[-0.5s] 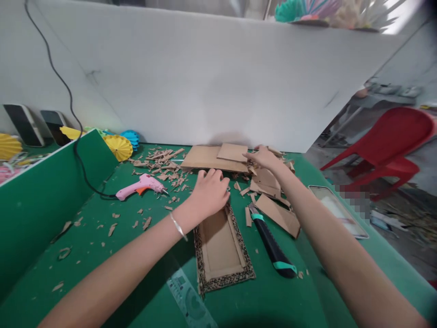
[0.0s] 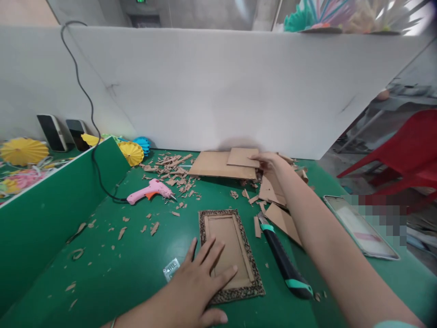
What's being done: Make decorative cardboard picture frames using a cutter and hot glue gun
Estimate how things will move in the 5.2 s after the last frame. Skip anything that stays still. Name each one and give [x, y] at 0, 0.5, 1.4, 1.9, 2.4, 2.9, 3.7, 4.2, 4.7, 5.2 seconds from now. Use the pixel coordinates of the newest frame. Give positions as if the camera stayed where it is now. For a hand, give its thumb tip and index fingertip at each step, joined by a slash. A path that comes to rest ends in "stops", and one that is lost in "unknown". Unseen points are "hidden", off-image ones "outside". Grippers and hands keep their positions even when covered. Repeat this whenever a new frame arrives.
decorated cardboard picture frame: [229, 252] [225, 216] [232, 194] stops
square cardboard piece: [254, 162] [277, 167] [252, 296] [231, 222] [238, 275] [214, 306] [213, 287] [213, 270] [213, 267] [213, 266]
clear plastic ruler: [174, 272] [174, 272] [174, 272] [220, 318] outside [217, 327] [222, 305] [223, 286] [223, 281] [223, 281]
left hand: outside/[240, 275] [213, 245]/[227, 234] [192, 327]/[198, 264] [174, 280]/[197, 276] [185, 280]/[180, 290] [204, 260]/[215, 246] outside/[219, 254] outside/[220, 242] outside/[223, 243] outside/[223, 245]

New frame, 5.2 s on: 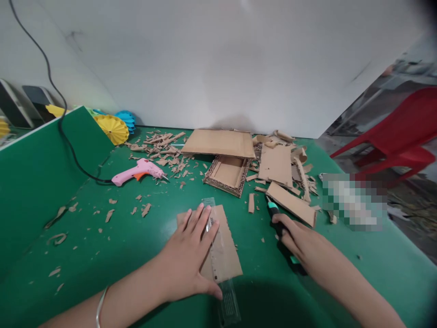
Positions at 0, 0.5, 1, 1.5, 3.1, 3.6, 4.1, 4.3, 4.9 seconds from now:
black and teal utility knife: [284, 233] [352, 228] [329, 225] [255, 243] [260, 311] [289, 324] outside [253, 253] [248, 272]
left hand: [226, 303]/[220, 224] [235, 303]/[222, 222] [239, 303]/[221, 224] [233, 298]/[219, 221] [229, 266]/[219, 220] [228, 268]/[220, 220] [227, 272]/[220, 222] [226, 271]/[219, 221] [227, 268]/[219, 220]
right hand: [281, 230]/[272, 226] [329, 221]/[325, 214] [301, 217]/[298, 204] [242, 242]/[238, 225] [267, 325]/[252, 309] unknown

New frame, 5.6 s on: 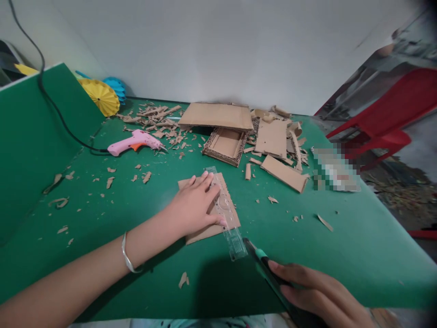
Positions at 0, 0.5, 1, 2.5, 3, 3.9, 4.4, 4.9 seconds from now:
square cardboard piece: [208, 207] [208, 205] [205, 208] [205, 208] [206, 208] [219, 192] [211, 195] [208, 193]
clear plastic ruler: [225, 212] [166, 242] stops
black and teal utility knife: [280, 282] [293, 238] [269, 230] [257, 217] [253, 216] [289, 206] [285, 205] [263, 214]
left hand: [226, 223]/[221, 187] [207, 244]/[208, 194] [227, 241]/[211, 192] [228, 224]/[218, 182] [227, 222]/[222, 187] [204, 198]/[231, 185] [192, 224]/[226, 189] [220, 199]/[217, 178]
right hand: [301, 298]/[283, 289] [314, 238]/[280, 217] [270, 235]/[252, 214] [268, 228]/[243, 202] [282, 242]/[241, 206] [285, 208]/[273, 184] [289, 213]/[268, 194] [284, 216]/[251, 215]

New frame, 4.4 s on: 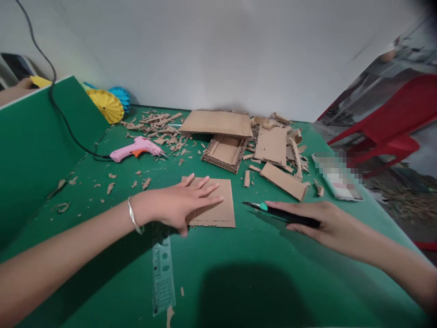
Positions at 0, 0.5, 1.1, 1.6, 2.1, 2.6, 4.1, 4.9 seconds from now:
black and teal utility knife: [283, 215] [259, 222] [252, 217] [264, 209] [234, 213] [259, 214] [233, 213] [244, 216]
left hand: [189, 232]/[224, 197] [217, 207]/[216, 185] [220, 207]/[225, 189] [213, 203]/[223, 189] [212, 201]/[224, 189] [217, 202]/[230, 195] [213, 202]/[225, 192] [221, 200]/[229, 191]
right hand: [287, 223]/[266, 203] [281, 226]/[248, 224] [279, 219]/[248, 228] [286, 218]/[256, 214] [264, 221]/[230, 223] [290, 219]/[249, 223] [261, 223]/[226, 226] [264, 223]/[234, 221]

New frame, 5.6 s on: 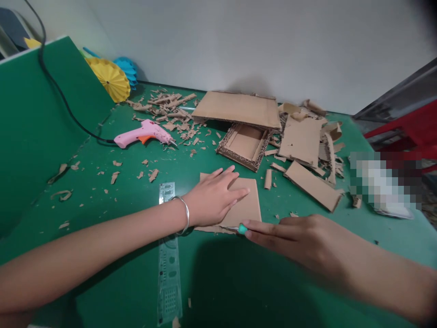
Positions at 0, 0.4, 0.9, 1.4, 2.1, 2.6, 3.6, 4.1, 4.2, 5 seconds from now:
square cardboard piece: [228, 203] [228, 203] [228, 203] [229, 203] [216, 228] [221, 227] [219, 220] [220, 227] [220, 226] [230, 219]
black and teal utility knife: [259, 232] [255, 230] [256, 231] [318, 213] [308, 218] stops
left hand: [234, 199]/[248, 191] [238, 199]/[248, 191] [241, 202]/[249, 191] [234, 242]/[247, 188] [221, 193]/[206, 191] [221, 194]/[206, 189] [214, 184]/[202, 183] [216, 188]/[204, 188] [216, 187]/[206, 188] [238, 241]/[245, 229]
right hand: [288, 240]/[247, 236] [285, 239]/[244, 235] [291, 244]/[246, 236] [333, 228]/[299, 213] [254, 236]/[251, 234] [247, 260]/[235, 245] [251, 248]/[242, 243] [254, 247]/[246, 245] [256, 246]/[248, 240] [236, 220]/[239, 177]

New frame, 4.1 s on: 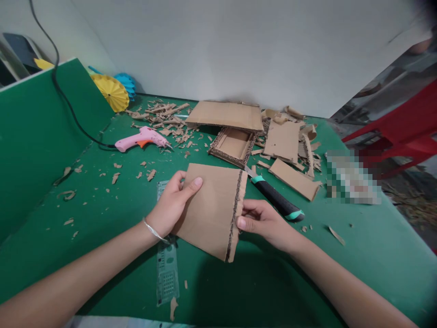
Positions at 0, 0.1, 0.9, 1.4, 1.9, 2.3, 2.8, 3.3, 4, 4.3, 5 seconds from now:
square cardboard piece: [209, 210] [209, 210] [216, 202] [215, 198] [218, 194] [201, 172] [223, 197] [222, 196] [222, 189] [223, 189] [223, 196]
black and teal utility knife: [274, 197] [274, 197] [274, 197] [274, 197] [274, 197] [274, 197] [270, 191] [290, 219] [217, 205] [209, 205] [287, 227]
left hand: [205, 178]/[196, 181] [205, 178]/[197, 181] [222, 215]/[229, 210] [207, 197]/[205, 207] [204, 192]/[206, 186] [201, 171]/[184, 148] [214, 197]/[216, 194] [214, 188]/[223, 189] stops
right hand: [236, 222]/[231, 225] [238, 221]/[233, 221] [221, 202]/[224, 169] [230, 192]/[226, 189] [234, 191]/[229, 188] [230, 191]/[234, 194] [266, 194]/[265, 186] [302, 228]/[275, 209] [242, 219]/[210, 207] [228, 218]/[200, 206] [313, 235]/[274, 237]

